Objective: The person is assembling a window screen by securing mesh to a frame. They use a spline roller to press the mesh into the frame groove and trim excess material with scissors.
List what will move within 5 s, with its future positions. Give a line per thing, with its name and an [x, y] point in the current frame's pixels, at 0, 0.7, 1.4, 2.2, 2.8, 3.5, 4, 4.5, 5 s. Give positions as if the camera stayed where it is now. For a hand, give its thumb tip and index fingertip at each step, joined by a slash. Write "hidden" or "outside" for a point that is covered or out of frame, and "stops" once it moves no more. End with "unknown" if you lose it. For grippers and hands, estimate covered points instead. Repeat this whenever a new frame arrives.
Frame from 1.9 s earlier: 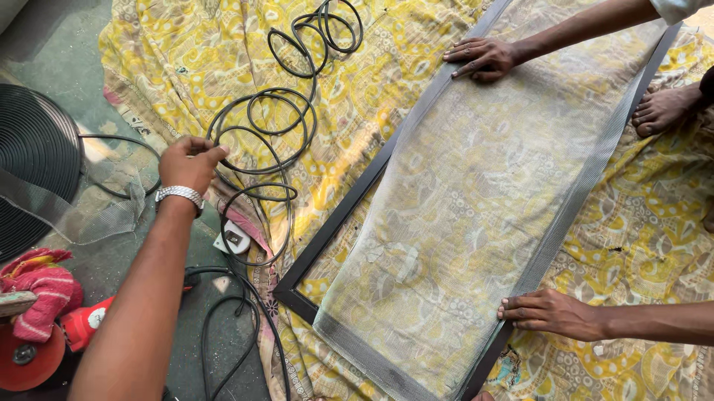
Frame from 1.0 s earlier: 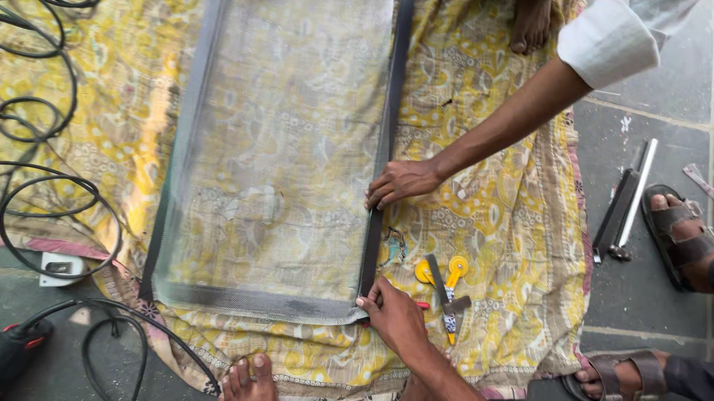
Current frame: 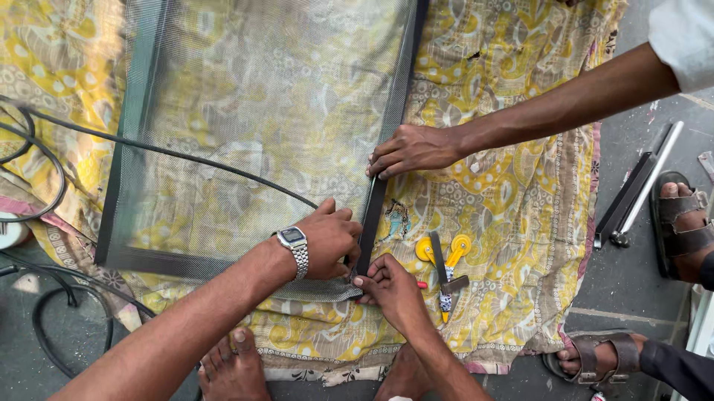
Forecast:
black rubber spline cord: [178, 156] [237, 130] [277, 114] [288, 150] [260, 181] [296, 173] outside stops
grey screen mesh sheet: [262, 123] [275, 137] [269, 144] [280, 162] [277, 184] [279, 199] [264, 92] stops
small metal try square: [444, 275] [444, 275] [444, 275] [441, 267] [327, 287] [321, 281] [321, 282] hidden hidden
left hand: [341, 276]/[343, 268] [356, 271]/[355, 263] [358, 271]/[357, 265] [360, 259]/[360, 263] [366, 257]/[366, 259] [371, 259]/[372, 262] [353, 261]/[354, 255] [295, 345]/[293, 354] [361, 283]/[380, 288]
right hand: [357, 279]/[371, 276] [360, 279]/[371, 276] [357, 278]/[368, 274] [455, 293]/[455, 261] [382, 308]/[357, 290] [383, 299]/[356, 284] [375, 302]/[369, 291] [363, 293]/[364, 286] [374, 294]/[374, 283]

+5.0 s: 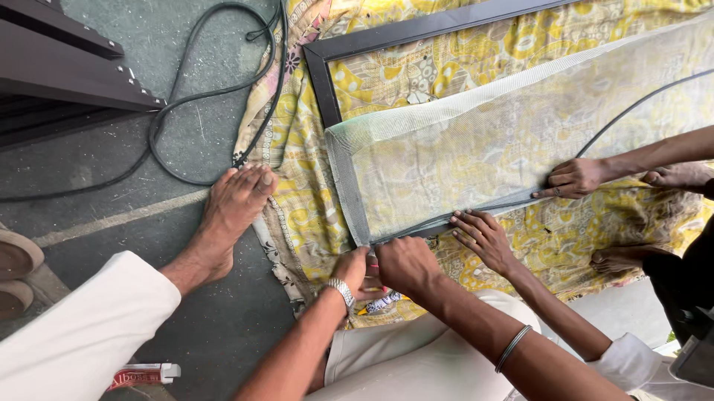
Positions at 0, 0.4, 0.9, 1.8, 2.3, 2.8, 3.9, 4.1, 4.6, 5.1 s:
left hand: [369, 249]/[377, 265] [373, 245]/[381, 249] [374, 244]/[371, 261] [371, 245]/[349, 238] stops
right hand: [383, 268]/[388, 262] [381, 268]/[384, 257] [386, 262]/[382, 247] [409, 259]/[397, 245] [391, 265]/[381, 251] [395, 263]/[379, 249] [394, 262]/[381, 249] [391, 265]/[380, 251] stops

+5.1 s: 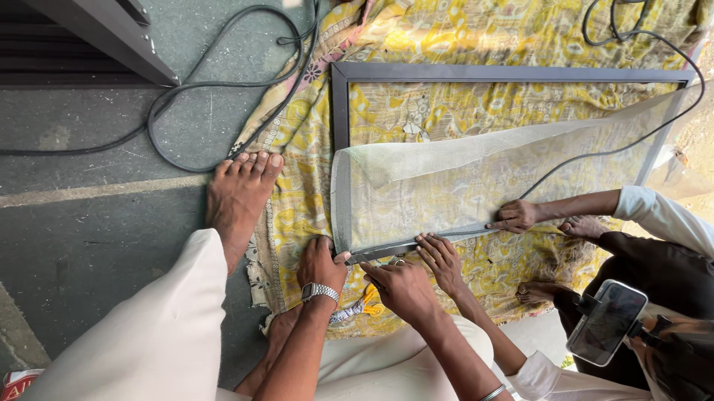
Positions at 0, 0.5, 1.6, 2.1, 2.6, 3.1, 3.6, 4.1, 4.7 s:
right hand: [370, 278]/[363, 263] [369, 283]/[359, 265] [365, 277]/[356, 261] [363, 273]/[351, 255] [361, 278]/[350, 257] [367, 276]/[356, 258] [368, 272]/[354, 256] [372, 277]/[359, 258] [369, 273]/[362, 281]

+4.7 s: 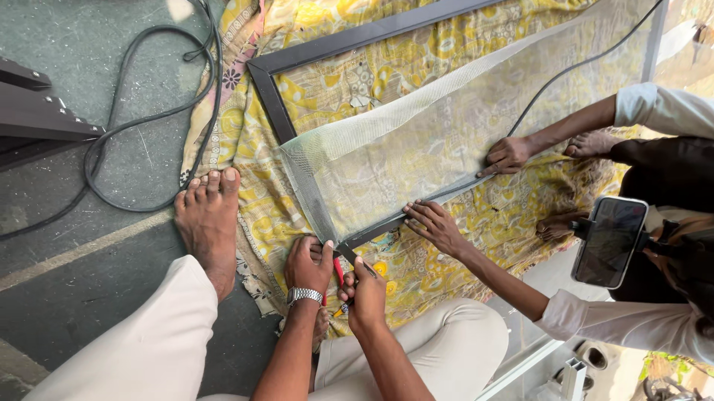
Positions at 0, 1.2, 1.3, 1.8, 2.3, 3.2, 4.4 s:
grey screen mesh sheet: [474, 123] [420, 127] [423, 120] [425, 118] [409, 124] [384, 116] [441, 99]
yellow two-wheel spline roller: [377, 275] [377, 275] [377, 275] [368, 289] [327, 305] [341, 282] [351, 256]
small metal try square: [350, 257] [409, 280] [414, 275] [406, 273] stops
left hand: [330, 243]/[320, 246] [374, 222]/[370, 204] [367, 231]/[359, 213] [382, 228]/[377, 223] [367, 230]/[372, 223] [340, 232]/[354, 229] [326, 65]/[337, 27]
right hand: [361, 259]/[355, 268] [378, 278]/[405, 289] [378, 283]/[403, 293] [355, 291]/[372, 296] [320, 297]/[325, 301] [328, 279]/[349, 287] [347, 243]/[344, 251]

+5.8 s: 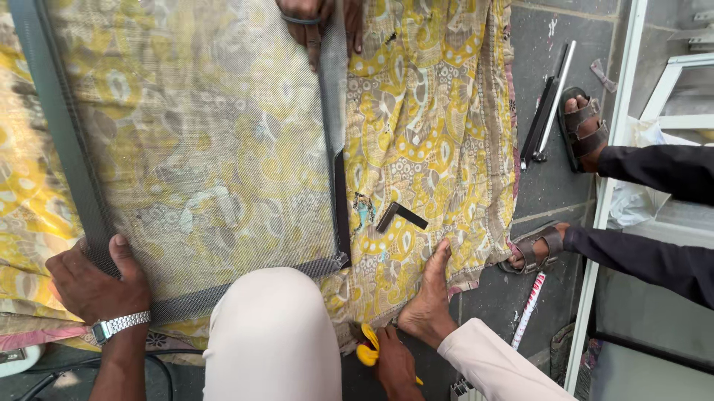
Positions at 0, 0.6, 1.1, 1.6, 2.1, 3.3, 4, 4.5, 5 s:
yellow two-wheel spline roller: [371, 350] [340, 320] [345, 281] [343, 253] [339, 249] [348, 239] [338, 227] [338, 223] [341, 215]
left hand: [123, 252]/[91, 253] [123, 247]/[92, 258] [126, 241]/[97, 253] [127, 242]/[99, 252] [129, 245]/[101, 254] [129, 245]/[105, 252] [135, 248]/[114, 257] [136, 249]/[111, 256] [145, 249]/[117, 256]
right hand: [366, 346]/[376, 327] [317, 335]/[316, 345] [332, 283]/[337, 282] [340, 253]/[368, 215] [334, 239]/[374, 197] [338, 238]/[374, 202] [327, 218]/[368, 185] [323, 216]/[369, 180] [326, 211]/[372, 170]

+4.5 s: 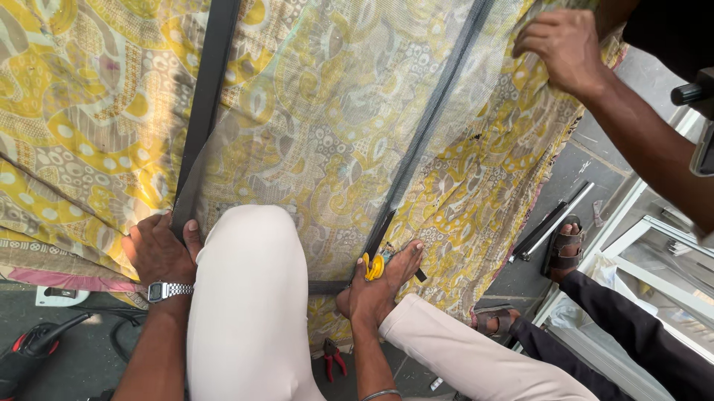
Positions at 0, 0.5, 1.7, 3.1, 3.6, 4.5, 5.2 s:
yellow two-wheel spline roller: [373, 268] [378, 263] [386, 247] [396, 230] [411, 206] [405, 244] [433, 180]
left hand: [193, 223]/[167, 218] [195, 221]/[168, 217] [196, 223]/[168, 217] [197, 222]/[171, 215] [198, 224]/[170, 218] [193, 225]/[168, 217] [219, 178]/[165, 150]
right hand: [361, 256]/[413, 246] [364, 252]/[420, 241] [369, 236]/[422, 235] [376, 221]/[389, 230] [395, 190]/[403, 200] [394, 231]/[400, 222] [413, 176]/[429, 172]

